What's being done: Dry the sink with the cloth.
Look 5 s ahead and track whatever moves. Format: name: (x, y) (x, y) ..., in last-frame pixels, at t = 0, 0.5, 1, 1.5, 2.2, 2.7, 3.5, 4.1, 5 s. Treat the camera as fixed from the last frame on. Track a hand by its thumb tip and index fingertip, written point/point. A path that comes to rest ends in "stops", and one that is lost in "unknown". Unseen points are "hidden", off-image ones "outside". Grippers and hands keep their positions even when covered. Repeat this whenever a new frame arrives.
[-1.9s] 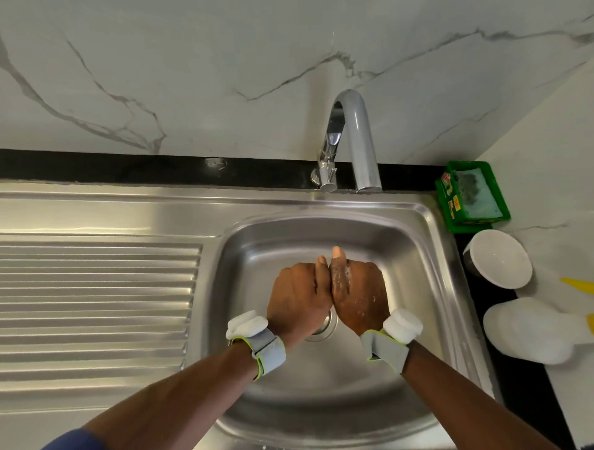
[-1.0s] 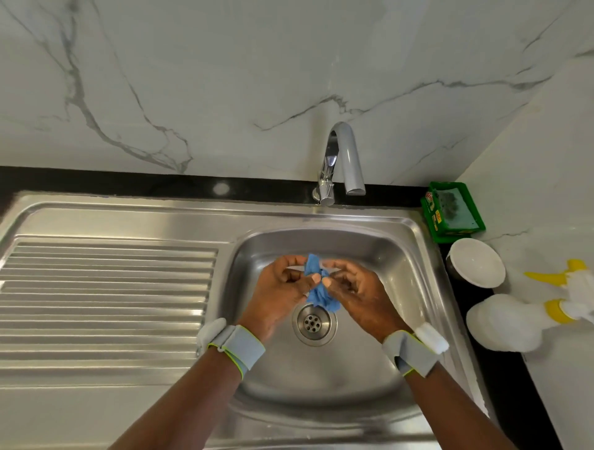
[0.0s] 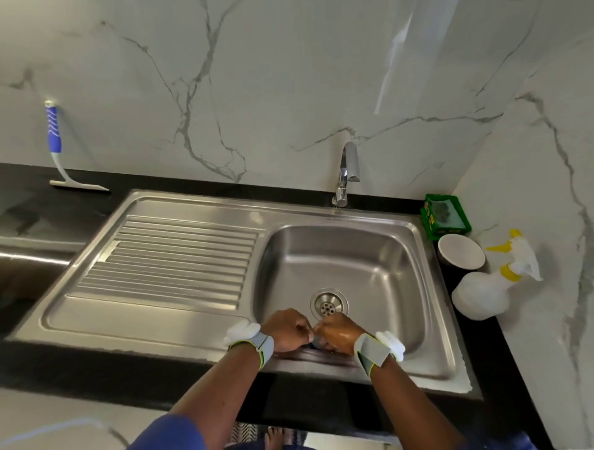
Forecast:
blue cloth: (316, 341) (311, 337) (310, 304) (299, 304) (230, 217) (237, 221) (172, 214) (143, 212) (139, 225)
left hand: (311, 334)/(310, 334) (302, 308)/(310, 309) (306, 299)/(305, 284) (297, 279)/(294, 276) (208, 201)/(198, 192) (177, 206)/(176, 200) (112, 210)/(111, 205) (105, 215)/(95, 212) (105, 213)/(99, 215)
right hand: (319, 334)/(317, 336) (321, 327)/(325, 325) (323, 298)/(318, 300) (321, 288)/(305, 275) (251, 201)/(258, 191) (217, 221)/(244, 210) (160, 220)/(168, 206) (124, 229)/(135, 213) (116, 238)/(122, 227)

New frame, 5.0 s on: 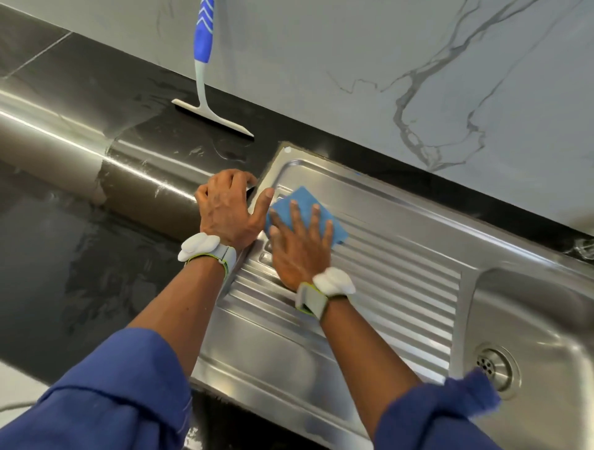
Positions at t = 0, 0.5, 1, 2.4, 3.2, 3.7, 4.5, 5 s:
blue cloth: (305, 218) (387, 267) (297, 229) (394, 318) (312, 313) (299, 351) outside (464, 446)
left hand: (266, 190)/(252, 187) (267, 190)/(253, 191) (267, 190)/(254, 191) (251, 200)/(241, 206) (249, 209)/(240, 212) (232, 292)/(225, 291) outside/(431, 428) (493, 327)/(465, 314)
right hand: (277, 233)/(278, 211) (355, 287)/(362, 257) (260, 254)/(262, 232) (361, 347)/(366, 312) (277, 351)/(278, 314) (276, 419)/(268, 366) outside (469, 399)/(462, 363)

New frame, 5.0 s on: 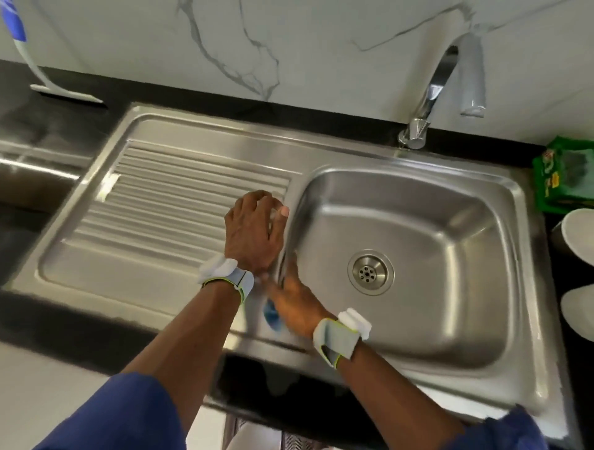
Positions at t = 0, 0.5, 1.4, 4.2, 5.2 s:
blue cloth: (273, 314) (313, 194) (423, 257) (313, 260) (415, 263)
left hand: (282, 208)/(277, 208) (316, 142)/(310, 137) (323, 150)/(311, 139) (325, 160)/(313, 138) (407, 259)/(420, 230)
right hand: (264, 270)/(285, 253) (311, 170)/(319, 176) (415, 259)/(444, 254) (311, 260)/(323, 261) (419, 254)/(407, 247)

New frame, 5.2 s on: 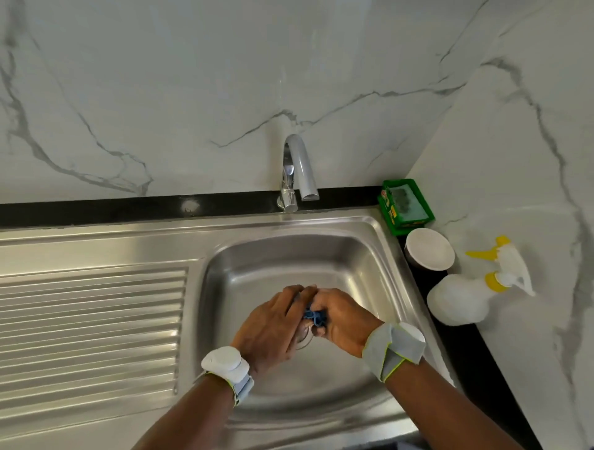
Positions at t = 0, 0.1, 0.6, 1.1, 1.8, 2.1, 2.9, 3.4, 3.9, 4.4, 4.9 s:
blue cloth: (315, 317) (314, 313) hidden hidden (303, 305) (302, 307) (301, 312) (299, 322) (304, 321) (308, 275) (304, 288)
left hand: (308, 316)/(311, 285) (311, 312)/(312, 286) (308, 290)/(298, 308) (291, 306)/(301, 316) (291, 324)/(292, 292) (294, 302)/(287, 316) (292, 302)/(292, 310) (291, 305)/(294, 298) (287, 287)/(298, 281) (303, 194)/(290, 185) (293, 210)/(285, 197)
right hand: (315, 308)/(304, 306) (319, 306)/(311, 309) (309, 275)/(313, 313) (297, 284)/(301, 314) (300, 305)/(307, 306) (295, 293)/(301, 315) (298, 293)/(302, 305) (293, 308)/(294, 299) (291, 303)/(297, 293) (298, 260)/(298, 259) (298, 250)/(299, 261)

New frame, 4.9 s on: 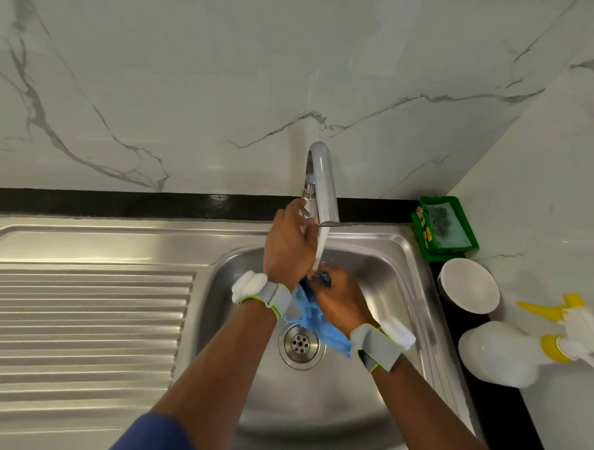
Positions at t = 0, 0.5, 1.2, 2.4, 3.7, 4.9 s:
blue cloth: (316, 315) (306, 323) (317, 293) (313, 318) hidden (310, 330)
left hand: (312, 224)/(305, 208) (327, 260)/(323, 269) (306, 275)/(311, 282) (295, 326)/(303, 289) (303, 300)/(299, 327) (305, 312)/(310, 333)
right hand: (314, 271)/(314, 284) (305, 297)/(304, 288) (323, 279)/(322, 276) (319, 323)/(308, 312) (310, 301)/(309, 328) (306, 318)/(309, 305)

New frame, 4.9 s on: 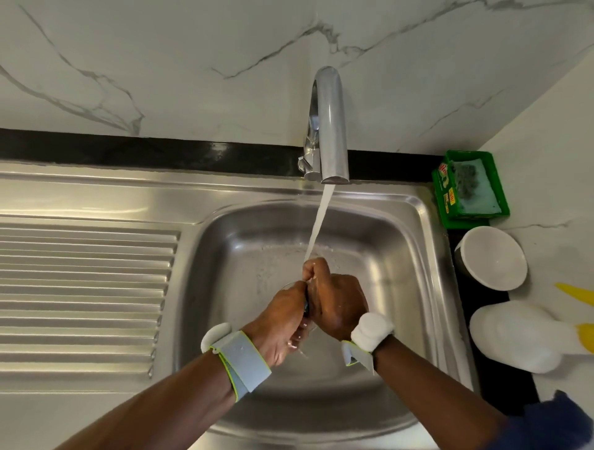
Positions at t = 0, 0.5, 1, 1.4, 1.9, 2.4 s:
blue cloth: (306, 302) (349, 243) (342, 269) (344, 325) (401, 429) outside
left hand: (302, 281)/(306, 305) (309, 170)/(304, 158) (312, 170)/(313, 160) (350, 296)/(348, 296) (387, 390)/(398, 372) outside
right hand: (303, 290)/(306, 274) (343, 241)/(355, 242) (348, 254)/(341, 269) (353, 292)/(352, 306) (400, 430)/(403, 410) outside

